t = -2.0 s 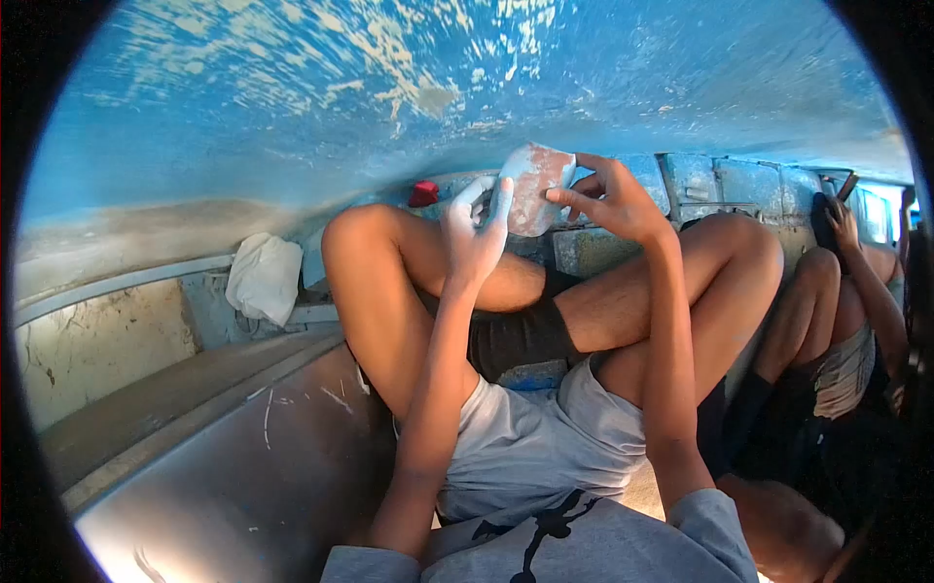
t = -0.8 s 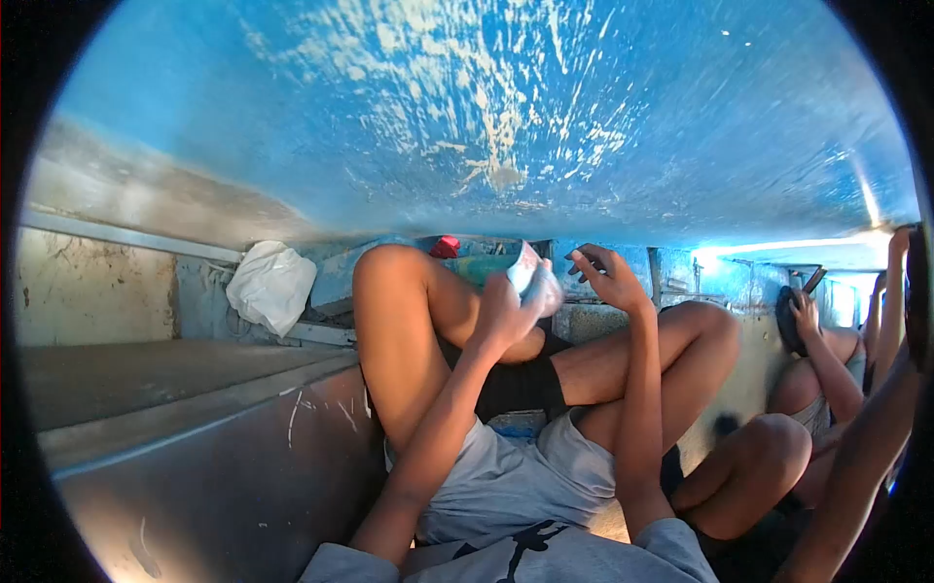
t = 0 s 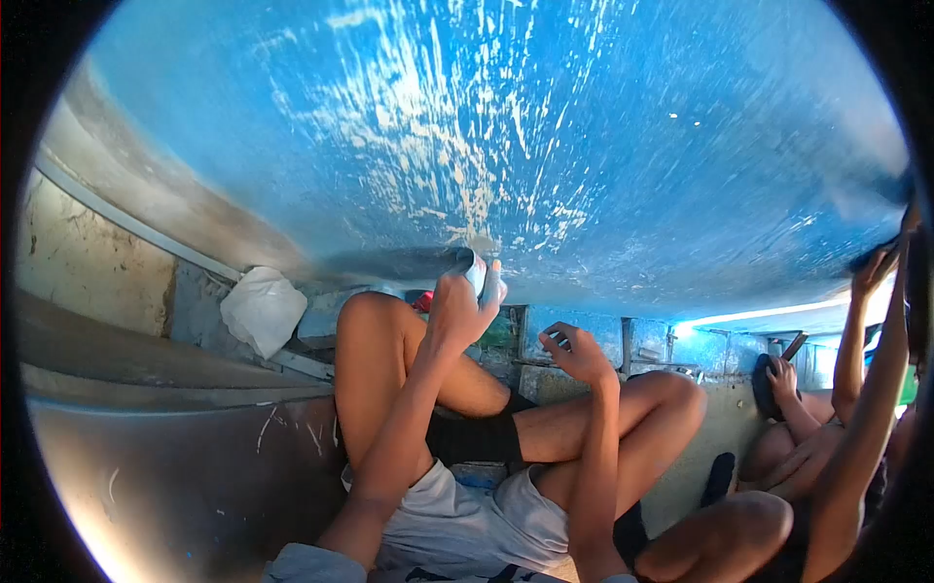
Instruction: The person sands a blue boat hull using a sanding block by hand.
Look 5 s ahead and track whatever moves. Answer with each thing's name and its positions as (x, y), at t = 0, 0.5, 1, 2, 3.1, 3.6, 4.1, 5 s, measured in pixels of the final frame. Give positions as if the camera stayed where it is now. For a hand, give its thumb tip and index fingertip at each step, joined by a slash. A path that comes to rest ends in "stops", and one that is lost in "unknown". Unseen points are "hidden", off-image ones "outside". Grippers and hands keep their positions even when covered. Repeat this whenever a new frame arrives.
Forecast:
worn reddish sandpaper pad: (479, 275) (483, 266) (486, 274) (519, 300) (532, 321) (526, 317) (533, 321) (517, 321)
left hand: (493, 268)/(485, 284) (511, 253)/(502, 267) (492, 258)/(488, 272) (528, 297)/(519, 299) (542, 331)/(537, 324) (543, 329)/(536, 321) (526, 318)/(516, 315) (503, 304)/(514, 303)
right hand: (542, 337)/(547, 337) (543, 342)/(549, 342) (540, 339)/(547, 337) (546, 330)/(548, 327) (555, 315)/(565, 319) (557, 323)/(556, 320) (558, 327)/(559, 320) (561, 330)/(559, 327)

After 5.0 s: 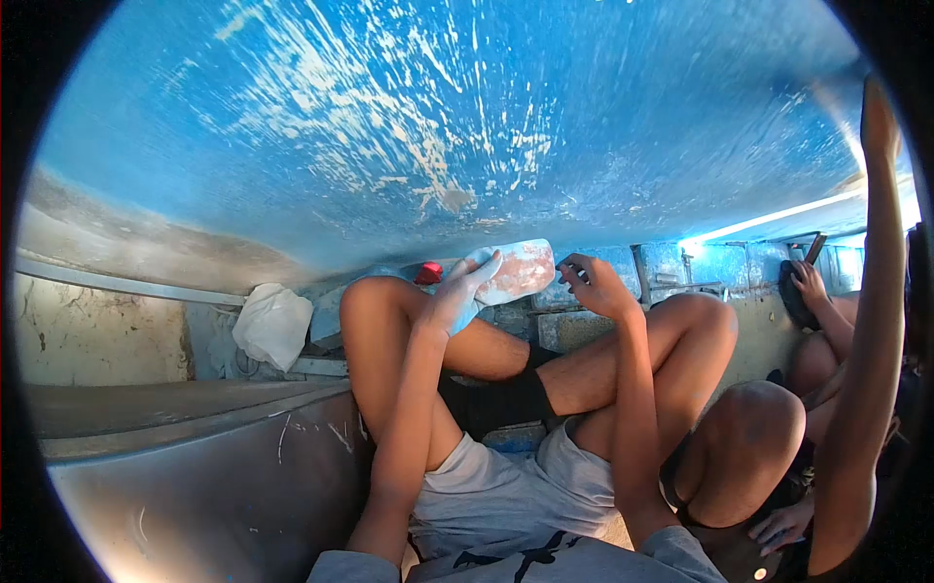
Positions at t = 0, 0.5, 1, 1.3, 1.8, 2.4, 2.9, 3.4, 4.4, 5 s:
worn reddish sandpaper pad: (515, 271) (470, 273) (481, 253) (482, 252) (489, 243) (499, 247) (512, 245) (512, 239) (466, 232) (442, 241)
left hand: (495, 256)/(508, 253) (479, 266)/(470, 286) (481, 249)/(474, 258) (489, 253)/(484, 261) (493, 240)/(489, 244) (504, 243)/(503, 246) (511, 249)/(507, 249) (514, 240)/(513, 236) (467, 230)/(466, 229) (437, 232)/(434, 238)
right hand: (566, 270)/(564, 268) (561, 275)/(561, 271) (561, 278)/(561, 276) (559, 281)/(560, 278) (556, 279)/(559, 277) (551, 282)/(555, 279) stops

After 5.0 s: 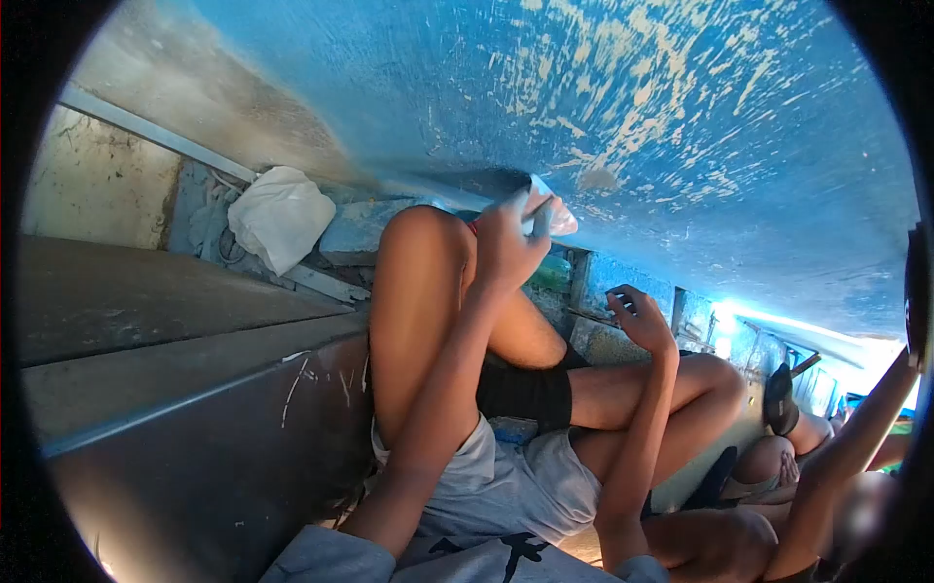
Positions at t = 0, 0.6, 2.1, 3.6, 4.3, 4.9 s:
worn reddish sandpaper pad: (547, 210) (524, 201) (445, 167) (521, 196) (435, 166) (500, 181)
left hand: (550, 199)/(538, 202) (488, 161)/(496, 179) (393, 146)/(425, 153) (459, 163)/(483, 174) (391, 162)/(433, 161) (447, 159)/(482, 178)

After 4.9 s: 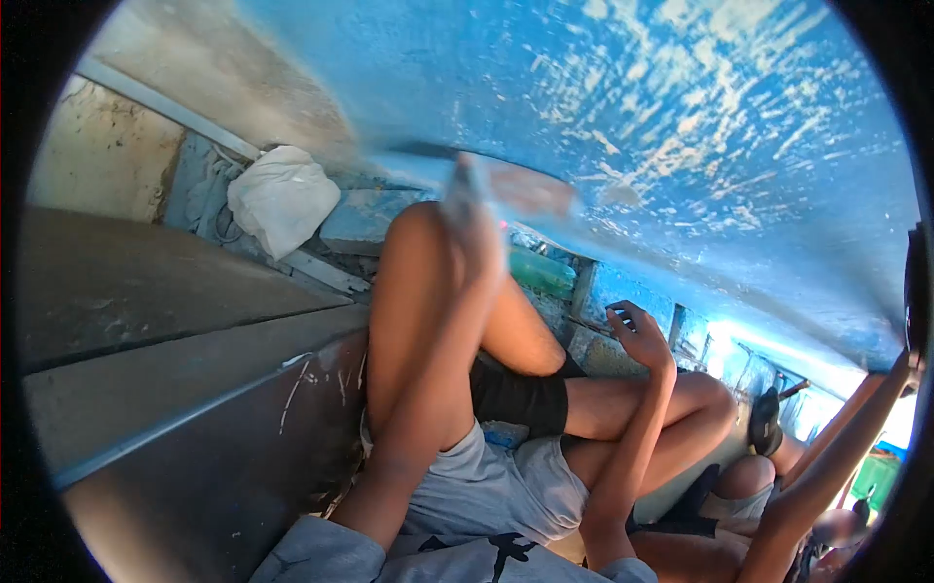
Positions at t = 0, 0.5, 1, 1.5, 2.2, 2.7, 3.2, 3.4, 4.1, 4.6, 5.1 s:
worn reddish sandpaper pad: (520, 187) (535, 194) (647, 272) (635, 285) (626, 293) (623, 250) (575, 164) (562, 136) (538, 167) (427, 96) (387, 97)
left hand: (467, 157)/(501, 181) (479, 161)/(502, 174) (632, 247)/(620, 262) (626, 283)/(616, 274) (638, 305)/(636, 288) (618, 279)/(624, 223) (609, 162)/(576, 92) (609, 133)/(557, 58) (552, 152)/(502, 103) (493, 102)/(420, 58) (411, 87)/(361, 66)
right hand: (609, 313)/(610, 309) (609, 312)/(609, 308) (693, 295)/(637, 281) (648, 290)/(645, 283) (637, 300)/(637, 289) (642, 295)/(635, 294) (623, 301)/(624, 301) (620, 305)/(621, 305) (612, 307)/(612, 309) (611, 308)/(613, 308) (616, 318)/(615, 313)

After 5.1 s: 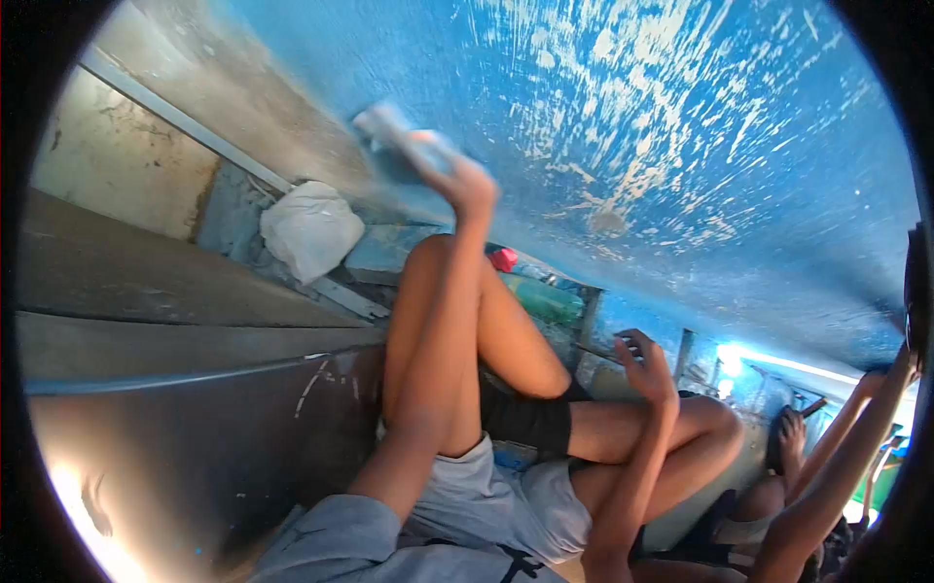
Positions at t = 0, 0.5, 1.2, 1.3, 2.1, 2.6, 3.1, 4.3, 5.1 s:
worn reddish sandpaper pad: (400, 141) (377, 157) (379, 123) (362, 118) (350, 118) (323, 121) (344, 120) hidden (340, 138)
left hand: (419, 133)/(378, 115) (446, 150)/(403, 122) (382, 125)/(349, 113) (383, 105)/(345, 86) (348, 143)/(344, 133) (327, 119)/(315, 110) (355, 120)/(327, 105) (345, 144)/(343, 139) (355, 132)/(350, 125)

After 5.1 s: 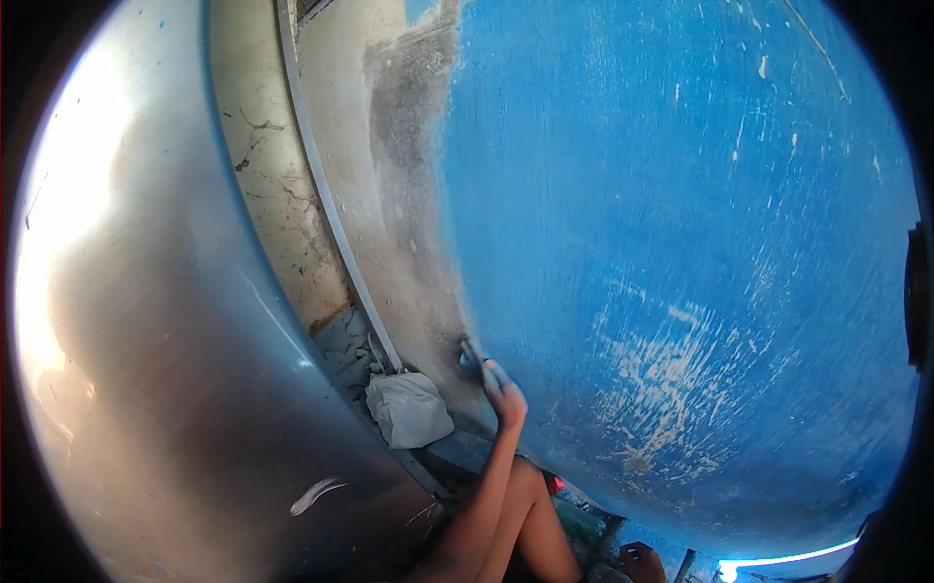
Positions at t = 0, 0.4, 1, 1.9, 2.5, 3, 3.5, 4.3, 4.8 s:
worn reddish sandpaper pad: (476, 363) (477, 352) (466, 365) (461, 316) (460, 364) (470, 395) (478, 417) (469, 399) (476, 422)
left hand: (489, 365)/(483, 355) (492, 356)/(479, 344) (477, 363)/(471, 353) (470, 331)/(462, 317) (468, 362)/(465, 355) (461, 376)/(462, 374) (462, 387)/(464, 385) (455, 374)/(455, 370) (457, 391)/(461, 392)

